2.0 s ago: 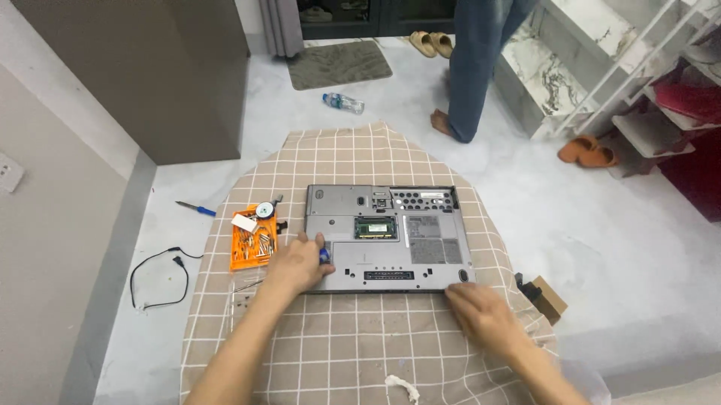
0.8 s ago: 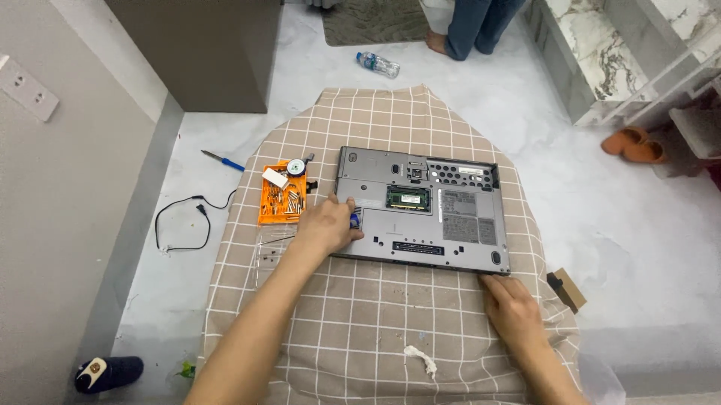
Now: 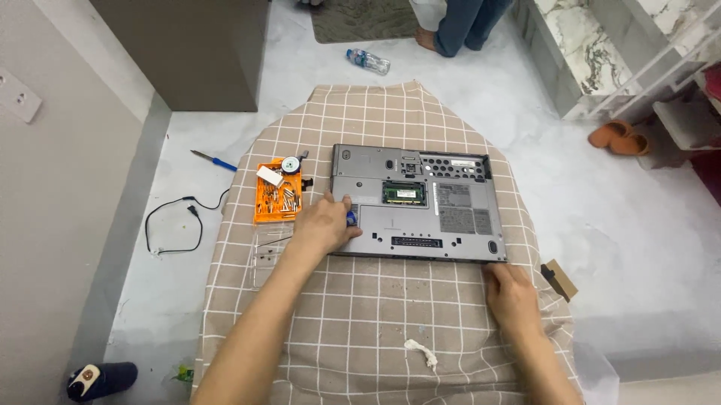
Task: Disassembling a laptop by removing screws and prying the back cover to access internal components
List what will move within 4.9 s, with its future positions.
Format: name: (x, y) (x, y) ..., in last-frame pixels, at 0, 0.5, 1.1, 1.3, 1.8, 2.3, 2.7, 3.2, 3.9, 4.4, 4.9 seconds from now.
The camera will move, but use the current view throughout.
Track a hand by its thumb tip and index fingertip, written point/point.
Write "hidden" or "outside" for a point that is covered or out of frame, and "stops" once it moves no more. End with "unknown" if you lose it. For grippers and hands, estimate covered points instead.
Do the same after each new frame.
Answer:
blue and grey screwdriver: (351, 217) (352, 217) (335, 183) (337, 188) (357, 191) (356, 196) (355, 194) (356, 196) (355, 195) (340, 192) (323, 231)
small black screw: hidden hidden hidden hidden (411, 185) (403, 194) (402, 191) (402, 194) (401, 194) (398, 183) (448, 293)
left hand: (362, 231)/(346, 202) (361, 232)/(346, 200) (357, 185)/(352, 197) (310, 158)/(341, 175) (328, 171)/(349, 186) (329, 174)/(347, 192) (326, 174)/(346, 191) (327, 174)/(348, 192) (331, 176)/(347, 191) (315, 174)/(329, 188) (259, 178)/(313, 207)
right hand: (490, 276)/(486, 267) (468, 292)/(470, 291) (405, 201)/(421, 192) (403, 193)/(418, 184) (407, 191)/(419, 182) (407, 190)/(419, 181) (407, 191)/(418, 181) (408, 190)/(421, 180) (406, 192)/(417, 184) (423, 188)/(419, 168) (413, 195)/(402, 179)

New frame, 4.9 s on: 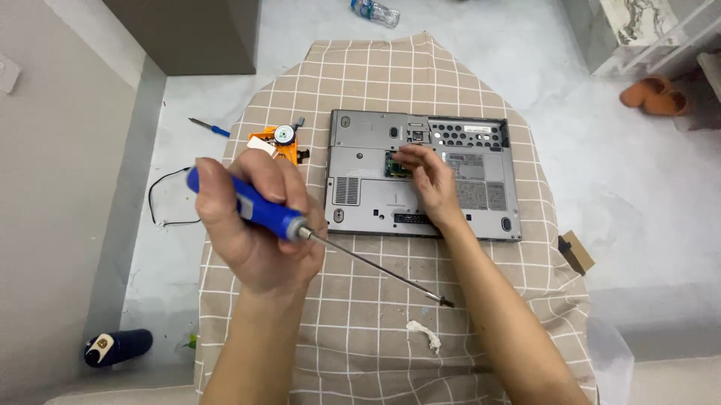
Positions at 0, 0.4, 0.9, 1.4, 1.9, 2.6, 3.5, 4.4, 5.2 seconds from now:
grey laptop: (421, 174) (421, 174) (421, 174) (421, 174) (421, 174) (421, 175) (424, 203) (422, 203) (418, 200)
blue and grey screwdriver: (291, 226) (340, 189) (377, 195) (275, 202) (295, 199) (320, 213) (336, 201) (426, 239) (351, 233)
small black screw: (447, 303) (377, 219) (397, 223) (329, 214) (353, 225) (382, 239) (393, 235) hidden hidden
left hand: (203, 162)/(278, 196) (368, 181)/(334, 171) (397, 201)/(371, 173) (286, 180)/(237, 173) (321, 196)/(288, 185) (313, 178)/(294, 187) (333, 167)/(314, 176) (450, 239)/(426, 226) (363, 213)/(327, 203)
right hand: (415, 168)/(403, 148) (425, 157)/(406, 152) (434, 151)/(407, 149) (403, 245)/(392, 229) (394, 233)/(395, 228) (507, 188)/(521, 201) (475, 288)/(505, 300) (432, 182)/(437, 168) (454, 161)/(475, 150)

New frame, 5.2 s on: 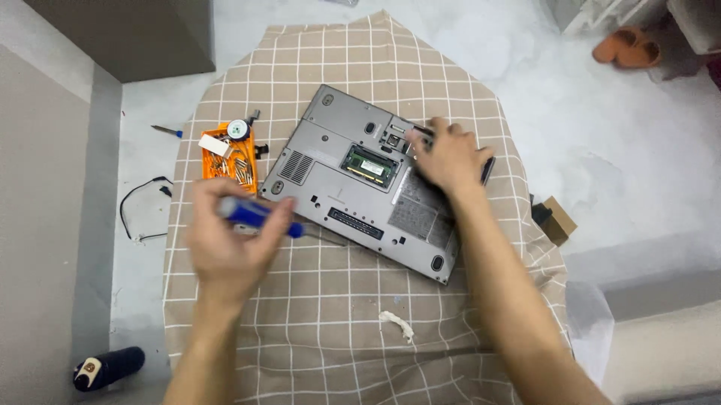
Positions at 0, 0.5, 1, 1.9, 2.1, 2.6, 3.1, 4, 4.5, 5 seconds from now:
grey laptop: (375, 183) (376, 188) (385, 196) (362, 201) stops
blue and grey screwdriver: (287, 227) (231, 238) (196, 240) (258, 209) (261, 208) (265, 198) (267, 202) (267, 207) (259, 205) (262, 196)
small black screw: hidden (305, 255) (291, 256) (283, 236) (285, 234) hidden hidden hidden hidden hidden
left hand: (299, 205)/(256, 198) (222, 208)/(170, 208) (178, 205)/(116, 205) (286, 196)/(250, 194) (288, 197)/(254, 194) (284, 197)/(268, 182) (284, 202)/(279, 181) (283, 197)/(282, 180) (279, 199)/(265, 181) (281, 196)/(266, 163)
right hand: (407, 139)/(429, 125) (429, 144)/(438, 151) (446, 182)/(453, 199) (309, 261)/(314, 210) (305, 265)/(310, 208) (286, 226)/(275, 177) (270, 216)/(265, 190) (277, 222)/(271, 188) (290, 271)/(291, 188) (291, 272)/(291, 190)

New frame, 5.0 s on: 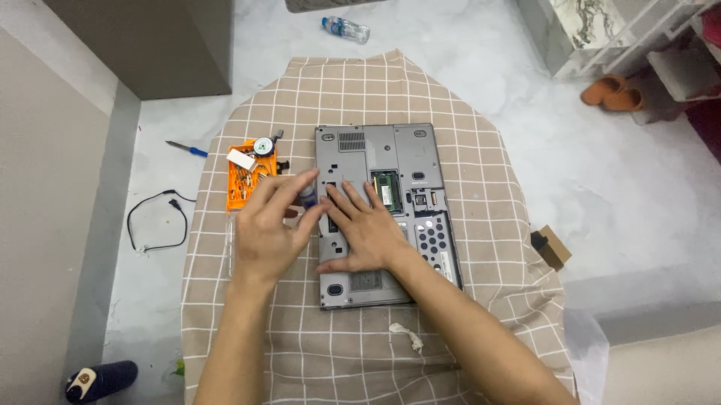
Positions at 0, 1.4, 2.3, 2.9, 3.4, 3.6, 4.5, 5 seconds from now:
blue and grey screwdriver: (309, 200) (259, 213) (240, 243) (243, 244) (225, 266) (229, 269) (288, 268) (292, 295)
small black screw: hidden (297, 235) (353, 258) (354, 256) (359, 274) (358, 274) (355, 257) (341, 273)
left hand: (323, 202)/(315, 172) (252, 199)/(229, 171) (169, 234)/(115, 198) (176, 237)/(121, 200) (137, 262)/(74, 225) (147, 270)/(76, 232) (294, 278)/(205, 255) (302, 304)/(288, 272)
right hand: (317, 277)/(320, 201) (321, 266)/(321, 223) (355, 271)/(366, 250) (348, 267)/(365, 249) (362, 281)/(398, 247) (358, 285)/(398, 255) (354, 264)/(359, 239) (338, 326)/(317, 296)

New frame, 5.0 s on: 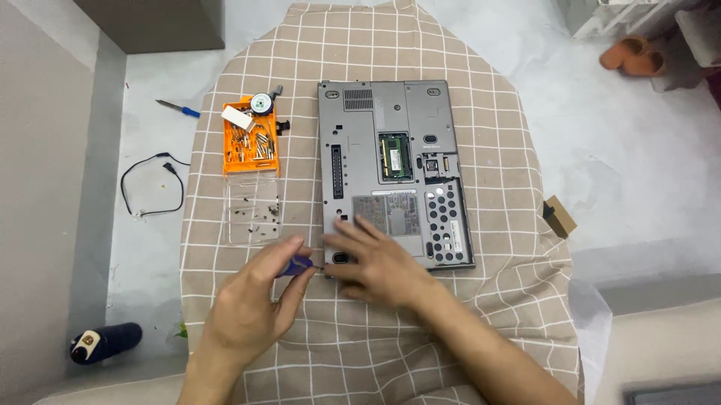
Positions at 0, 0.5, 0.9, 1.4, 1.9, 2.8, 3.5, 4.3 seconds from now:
small black screw: (353, 243) (338, 259) (326, 271) (324, 271) hidden hidden hidden hidden
left hand: (311, 275)/(296, 241) (313, 276)/(295, 244) (313, 276)/(293, 243) (309, 275)/(284, 245) (314, 279)/(287, 248) (315, 273)/(296, 240) (319, 275)/(310, 248) (312, 271)/(312, 234)
right hand: (345, 296)/(324, 266) (336, 283)/(344, 273) (331, 286)/(327, 260) (323, 280)/(322, 266) (325, 283)/(328, 265) (328, 297)/(324, 250) (328, 290)/(325, 252) (330, 277)/(309, 230)

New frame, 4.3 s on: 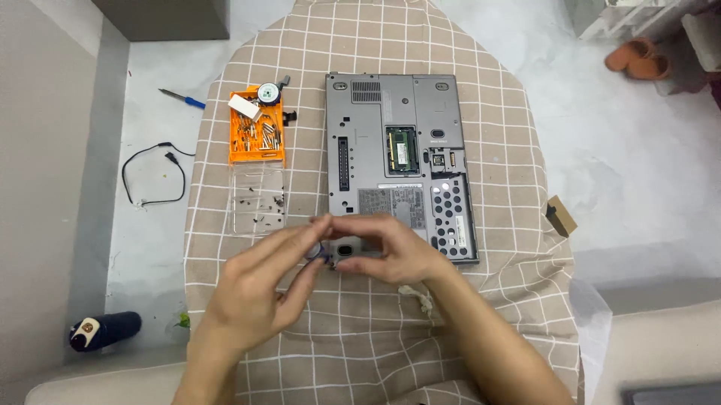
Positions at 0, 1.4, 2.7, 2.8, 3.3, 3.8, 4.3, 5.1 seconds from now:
blue and grey screwdriver: (319, 253) (327, 265) (311, 266) (314, 260) (319, 265) (302, 252) (280, 251) (214, 217)
left hand: (320, 261)/(322, 223) (321, 273)/(331, 250) (309, 277)/(329, 242) (330, 277)/(330, 245) (338, 284)/(334, 254) (321, 259)/(317, 231) (287, 251)/(269, 225) (215, 205)/(186, 186)
right hand: (336, 268)/(317, 221) (323, 283)/(307, 266) (317, 283)/(296, 245) (312, 280)/(310, 247) (315, 284)/(316, 256) (355, 285)/(333, 249) (319, 262)/(314, 253) (287, 232)/(277, 206)

